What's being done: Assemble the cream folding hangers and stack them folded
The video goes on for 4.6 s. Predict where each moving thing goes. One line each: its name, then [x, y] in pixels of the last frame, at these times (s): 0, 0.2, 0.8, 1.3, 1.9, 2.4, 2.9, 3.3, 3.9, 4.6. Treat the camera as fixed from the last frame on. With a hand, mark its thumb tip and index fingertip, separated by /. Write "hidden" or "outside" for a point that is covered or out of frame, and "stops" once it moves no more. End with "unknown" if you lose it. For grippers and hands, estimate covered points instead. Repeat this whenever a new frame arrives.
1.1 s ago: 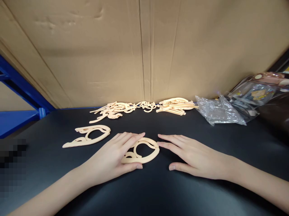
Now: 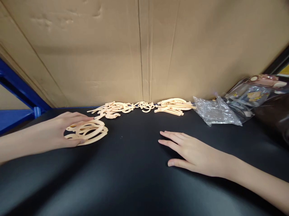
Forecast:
notched cream hanger end piece: hidden hidden hidden hidden hidden hidden hidden [104, 119] [137, 127] [151, 154]
left hand: [88, 136]/[93, 121] [85, 137]/[96, 124] [88, 135]/[98, 125] [105, 125]/[107, 117] [125, 130]/[122, 118] [156, 179]/[163, 158] [120, 126]/[118, 127] [109, 122]/[109, 122] [135, 141]/[142, 131] [132, 137]/[130, 132]
right hand: [169, 166]/[160, 143] [170, 166]/[160, 143] [170, 165]/[160, 143] [169, 165]/[160, 143] [170, 165]/[160, 143] [168, 165]/[160, 142] [168, 165]/[158, 144] [168, 165]/[158, 144] [168, 164]/[160, 135] [168, 165]/[159, 137]

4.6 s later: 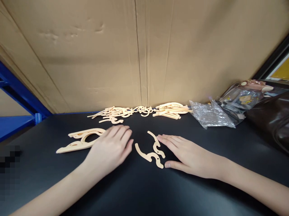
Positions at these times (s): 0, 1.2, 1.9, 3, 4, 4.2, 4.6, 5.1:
notched cream hanger end piece: [156, 145] [156, 145] [156, 145] [156, 145] [152, 144] [151, 144] [149, 148] [149, 147]
cream hanger hook: hidden hidden hidden [143, 101] [155, 139] [155, 142] [155, 144] [156, 148]
left hand: [132, 141]/[130, 136] [143, 157]/[148, 139] [142, 156]/[147, 140] [143, 157]/[147, 141] [144, 159]/[150, 144] [143, 158]/[150, 144] [144, 160]/[151, 142] [143, 157]/[151, 142]
right hand: [166, 166]/[157, 140] [162, 136]/[155, 131] [139, 114]/[138, 110] [149, 101]/[148, 102] [159, 149]/[151, 149] [159, 152]/[150, 152] [159, 153]/[149, 152] [163, 142]/[156, 142]

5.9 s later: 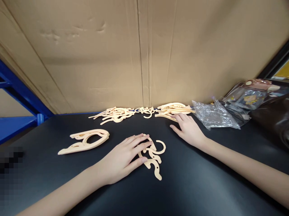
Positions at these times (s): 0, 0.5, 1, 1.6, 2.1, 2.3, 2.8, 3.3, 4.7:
notched cream hanger end piece: [152, 149] [152, 149] [152, 149] [152, 149] [151, 150] [150, 148] [150, 146] [149, 145] [129, 128]
notched cream hanger end piece: [149, 163] [149, 163] [149, 163] [149, 163] [148, 162] [146, 160] [142, 151] [130, 137] [122, 130]
cream hanger hook: [160, 150] [160, 150] [160, 150] [160, 150] [160, 150] [160, 150] [162, 146] [164, 150] [172, 149]
curved cream hanger arm: [167, 117] [165, 123] [165, 138] [162, 140] [159, 135] [159, 133] stops
curved cream hanger arm: [173, 115] [171, 120] [173, 133] [163, 135] [160, 131] stops
left hand: [145, 158]/[153, 144] [146, 158]/[153, 145] [145, 159]/[153, 144] [147, 159]/[153, 143] [145, 155]/[148, 143] [144, 151]/[148, 143] [144, 154]/[149, 145] [146, 161]/[155, 151] [139, 145]/[145, 141]
right hand: [172, 124]/[171, 118] [169, 128]/[168, 127] [169, 132]/[167, 133] [165, 143]/[160, 142] [168, 140]/[160, 141] [169, 137]/[160, 138] [165, 146]/[163, 147] [164, 147]/[168, 150] [167, 132]/[166, 133]

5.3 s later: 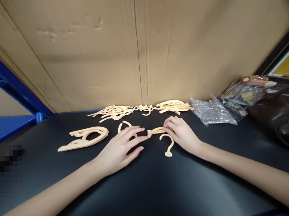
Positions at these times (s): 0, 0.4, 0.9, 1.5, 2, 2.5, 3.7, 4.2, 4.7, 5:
cream hanger hook: [170, 144] [170, 144] [170, 144] [170, 144] [170, 144] [168, 145] [160, 149] [167, 148] stops
curved cream hanger arm: [160, 131] [163, 146] [152, 171] [134, 154] [131, 146] [132, 147] [133, 149] [131, 153] [135, 159] [137, 161]
left hand: [140, 145]/[148, 138] [142, 156]/[158, 154] [153, 200]/[161, 199] [145, 160]/[158, 154] [143, 149]/[147, 147] [144, 150]/[146, 151] [146, 153]/[147, 152] [147, 157]/[143, 157] [152, 162]/[146, 162] [154, 166]/[148, 167]
right hand: [166, 127]/[165, 131] [164, 141]/[161, 144] [159, 154]/[161, 153] [163, 143]/[168, 148] [162, 161]/[170, 154] [162, 135]/[166, 138] [159, 173]/[157, 148] [163, 166]/[152, 136] [160, 174]/[154, 134] [159, 170]/[154, 133]

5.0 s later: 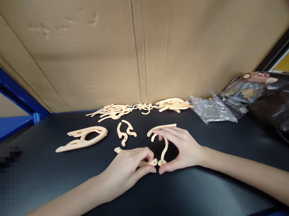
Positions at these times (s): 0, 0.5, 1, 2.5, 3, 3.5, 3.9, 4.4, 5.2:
cream hanger hook: [165, 147] [163, 147] [160, 147] [162, 148] [160, 146] [154, 131] [146, 128] stops
curved cream hanger arm: [136, 161] [137, 161] [137, 161] [137, 163] [135, 161] [128, 151] [121, 149] stops
curved cream hanger arm: [160, 127] [160, 127] [160, 127] [160, 127] [160, 127] [160, 127] [161, 128] [165, 147] [164, 146]
left hand: [154, 165]/[147, 167] [155, 167]/[149, 168] [156, 168]/[149, 169] [154, 168]/[150, 167] [154, 168]/[157, 169] [146, 150]/[150, 148] [141, 144]/[145, 140] stops
right hand: [158, 169]/[153, 132] [156, 170]/[151, 135] [156, 172]/[149, 137] [155, 176]/[150, 135] [156, 174]/[149, 138] [159, 147]/[159, 119] [159, 142]/[155, 133] [165, 127]/[165, 128] [158, 146]/[155, 148]

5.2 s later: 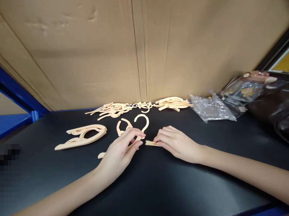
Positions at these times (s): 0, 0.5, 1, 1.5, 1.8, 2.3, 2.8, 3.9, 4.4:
cream hanger hook: [145, 126] [148, 128] [146, 132] [152, 135] [154, 138] [154, 139] [155, 140] [154, 141] [149, 139]
curved cream hanger arm: [121, 146] [122, 146] [121, 147] [126, 155] [128, 158] [128, 160] [128, 161] [130, 162] [128, 162]
left hand: [141, 141]/[145, 139] [143, 141]/[142, 134] [147, 146]/[146, 142] [146, 149]/[150, 148] [147, 152]/[150, 154] [147, 153]/[150, 156] [147, 156]/[150, 158] [149, 159]/[147, 160] [148, 157]/[146, 157]
right hand: [157, 144]/[155, 146] [163, 138]/[159, 141] [156, 152]/[156, 147] [156, 150]/[153, 149] [156, 151]/[151, 150] [158, 149]/[152, 151] [159, 152]/[153, 152] [163, 154]/[159, 156] [157, 156]/[156, 153]

